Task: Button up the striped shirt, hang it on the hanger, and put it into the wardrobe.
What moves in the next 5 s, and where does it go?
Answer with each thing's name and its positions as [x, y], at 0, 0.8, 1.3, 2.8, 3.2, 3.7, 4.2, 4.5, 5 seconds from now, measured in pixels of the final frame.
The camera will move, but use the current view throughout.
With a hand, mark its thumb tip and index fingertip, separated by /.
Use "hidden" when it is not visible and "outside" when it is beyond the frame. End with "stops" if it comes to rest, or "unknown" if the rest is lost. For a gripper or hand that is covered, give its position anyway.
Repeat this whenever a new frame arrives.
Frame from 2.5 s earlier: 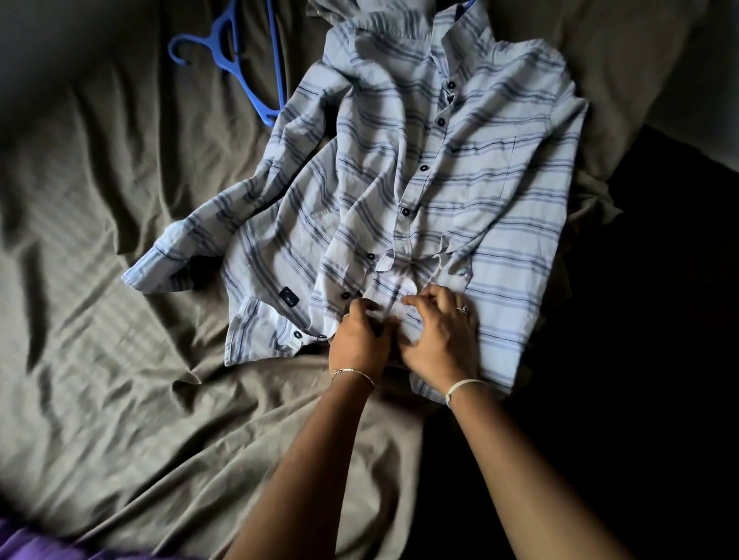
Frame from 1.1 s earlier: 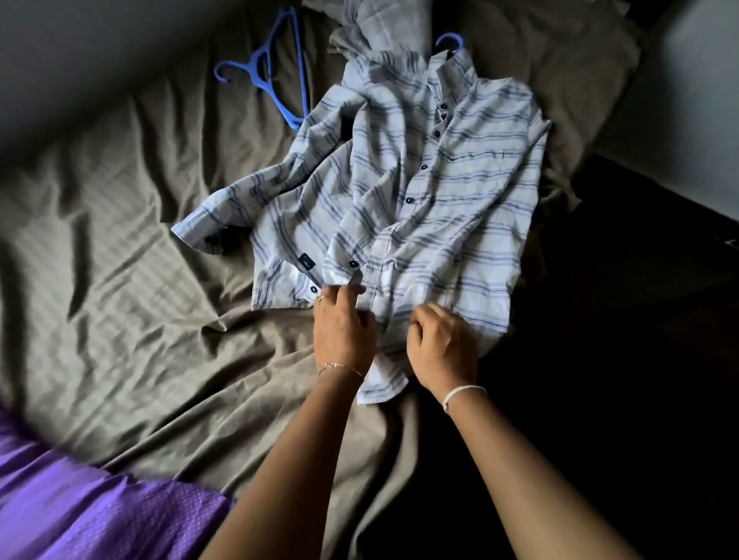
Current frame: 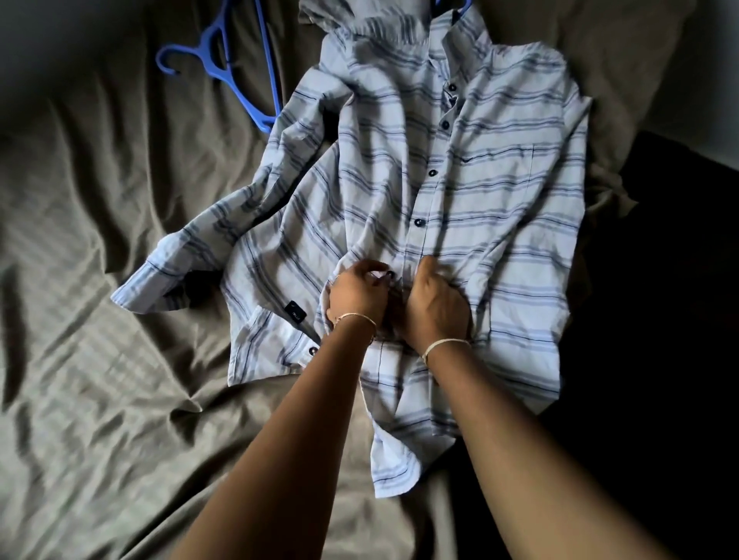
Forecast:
left hand: [383, 275]/[387, 268] [404, 283]/[401, 287] [397, 284]/[398, 285] [393, 284]/[395, 286] [395, 277]/[394, 288] [398, 275]/[393, 281] [395, 277]/[400, 291] [400, 274]/[405, 287] [361, 315]/[355, 309]
right hand: [412, 282]/[427, 261] [412, 284]/[413, 280] [401, 285]/[405, 282] [405, 282]/[402, 282] [399, 286]/[401, 280] [405, 285]/[403, 283] [406, 282]/[405, 282] [404, 283]/[406, 280] [372, 320]/[388, 325]

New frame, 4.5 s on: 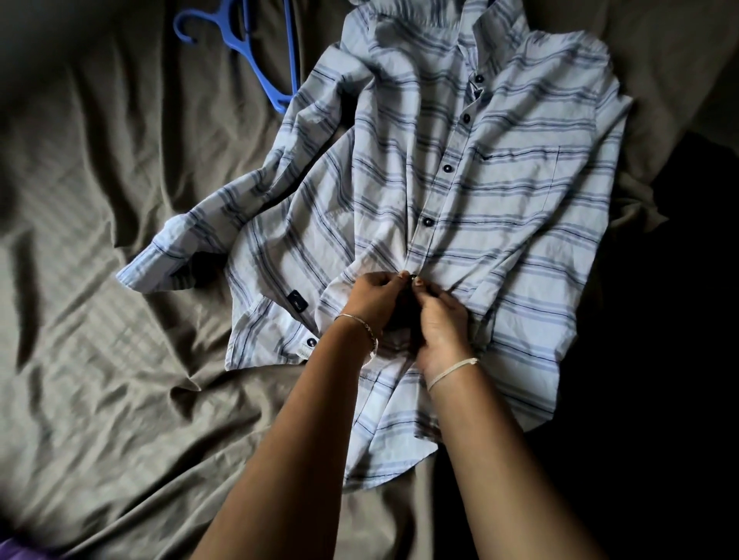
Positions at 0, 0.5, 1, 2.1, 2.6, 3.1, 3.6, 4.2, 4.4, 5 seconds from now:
white shirt with blue stripes: [427, 222] [425, 227] [423, 231] [420, 238] [425, 235] [425, 232] [426, 229] [424, 229] [424, 230] [421, 234]
left hand: [405, 274]/[409, 288] [363, 311]/[357, 304] [360, 317]/[357, 311] [385, 328]/[384, 329] [389, 342]/[391, 341] [391, 336]/[389, 336] [393, 332]/[386, 343] [384, 328]/[379, 341] [385, 325]/[381, 342] [345, 336]/[343, 332]
right hand: [409, 283]/[410, 281] [372, 318]/[388, 324] [383, 328]/[388, 327] [400, 322]/[389, 332] [400, 339]/[399, 337] [398, 340]/[396, 339] [382, 340]/[383, 345] [384, 343]/[385, 340] [388, 338]/[387, 341] [374, 356]/[380, 370]

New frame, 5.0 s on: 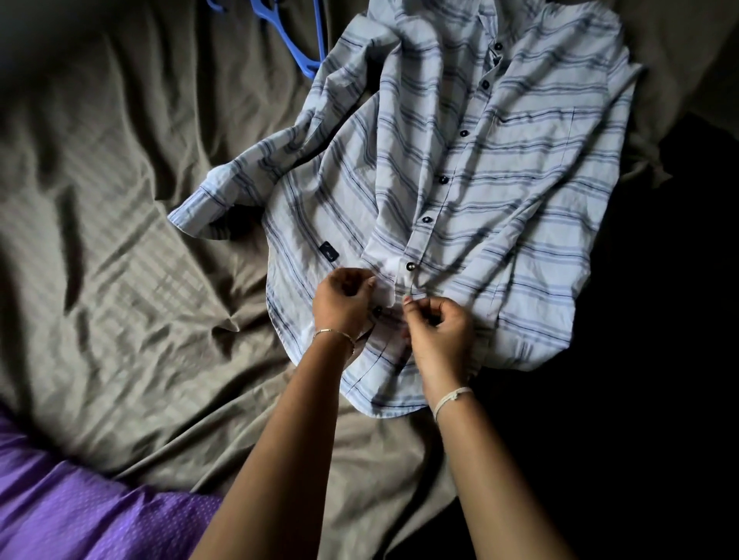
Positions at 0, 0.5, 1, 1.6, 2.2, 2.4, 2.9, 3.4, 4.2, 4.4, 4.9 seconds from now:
left hand: [373, 283]/[372, 279] [376, 318]/[372, 314] [376, 326]/[373, 327] [391, 338]/[390, 336] [387, 339]/[389, 334] [390, 341]/[392, 341] [393, 345]/[396, 348] [397, 343]/[391, 346] [398, 339]/[392, 347] [392, 336]/[390, 344] [356, 353]/[345, 348]
right hand: [402, 297]/[409, 309] [378, 326]/[402, 321] [394, 353]/[391, 352] [395, 341]/[395, 343] [396, 341]/[397, 340] [400, 348]/[401, 346] [406, 360]/[404, 346] [403, 357]/[397, 350] [396, 345]/[399, 346] [399, 342]/[396, 345] [379, 360]/[391, 374]

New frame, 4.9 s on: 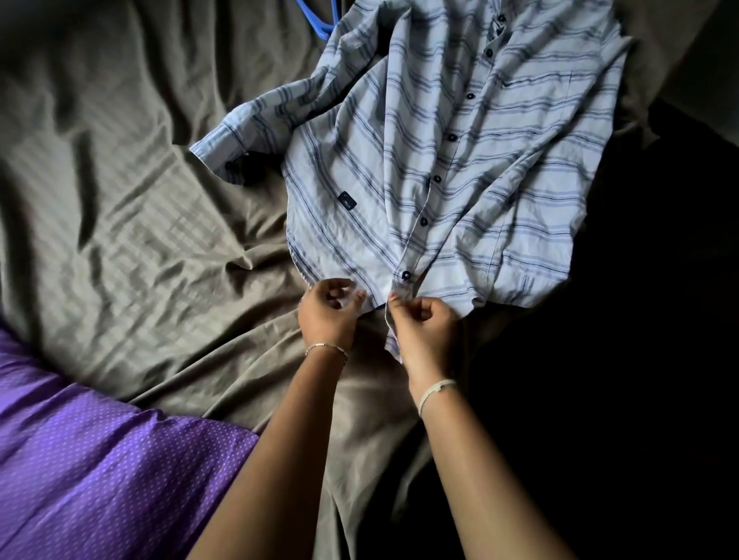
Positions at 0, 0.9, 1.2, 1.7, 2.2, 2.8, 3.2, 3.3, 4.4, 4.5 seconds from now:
white shirt with blue stripes: [453, 148] [452, 148] [443, 146] [443, 146] [443, 146] [443, 146] [447, 166] [447, 170] [529, 16] outside
left hand: [365, 291]/[354, 285] [356, 334]/[363, 322] [373, 301]/[378, 291] [535, 145]/[538, 130] outside outside outside outside outside outside
right hand: [388, 293]/[399, 308] [364, 341]/[365, 314] [392, 337]/[377, 303] [538, 193]/[534, 137] outside outside outside outside outside outside

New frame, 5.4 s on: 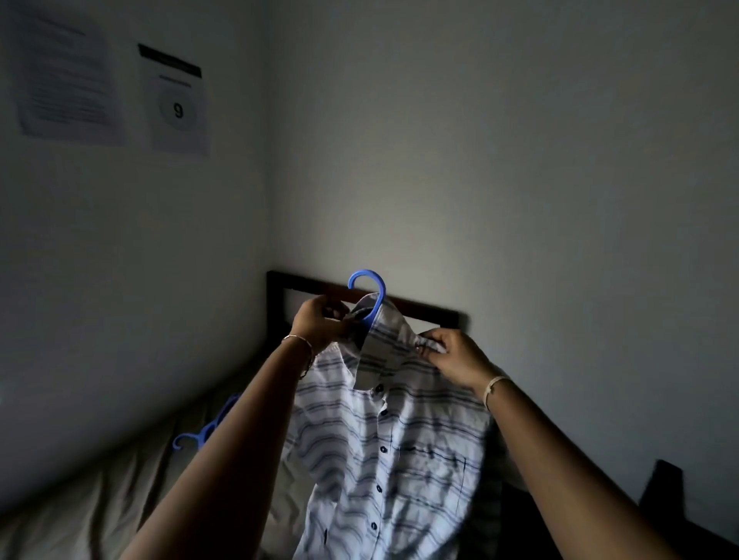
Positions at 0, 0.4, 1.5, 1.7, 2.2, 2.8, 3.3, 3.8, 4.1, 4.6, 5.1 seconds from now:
white shirt with blue stripes: [387, 450] [394, 511] [384, 502] [380, 491] [389, 451] [429, 432] [444, 430] [450, 427] [455, 431] [467, 445] [491, 440]
blue plastic hanger: [373, 303] [387, 306] [391, 273] [393, 264] [436, 220] [471, 217] [482, 214] [482, 225] [480, 228] [494, 229] [561, 224]
left hand: [360, 327]/[348, 318] [382, 330]/[374, 331] [408, 229]/[408, 243] [398, 207]/[406, 231] [411, 298]/[386, 231] [442, 253]/[421, 231] [492, 291]/[460, 277] [464, 279]/[463, 279] [469, 279]/[468, 286] [447, 261]/[435, 241] [495, 253]/[489, 239]
right hand: [413, 350]/[412, 345] [436, 368]/[437, 364] [449, 335]/[432, 302] [437, 315]/[448, 322] [458, 285]/[469, 284] [496, 260]/[511, 279] [509, 254]/[534, 282] [516, 261]/[518, 288] [511, 269]/[513, 286] [519, 281]/[532, 286] [615, 269]/[607, 301]

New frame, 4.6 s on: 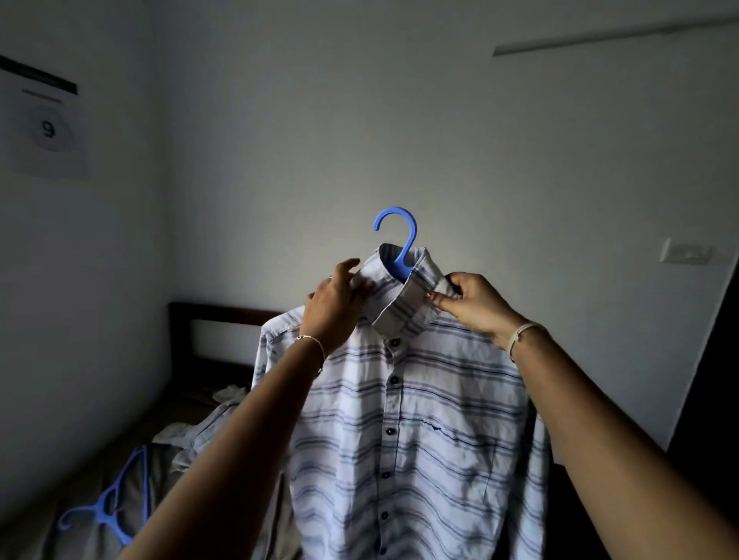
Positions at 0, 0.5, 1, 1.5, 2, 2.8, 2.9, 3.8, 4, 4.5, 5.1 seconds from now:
white shirt with blue stripes: [398, 427] [416, 420] outside hidden hidden hidden hidden hidden hidden hidden hidden
blue plastic hanger: [401, 254] [446, 249] [726, 323] hidden hidden hidden hidden hidden hidden hidden hidden
left hand: [368, 284]/[356, 267] [404, 274]/[398, 263] [649, 340]/[617, 339] unknown
right hand: [423, 294]/[432, 297] [482, 281]/[480, 304] outside unknown

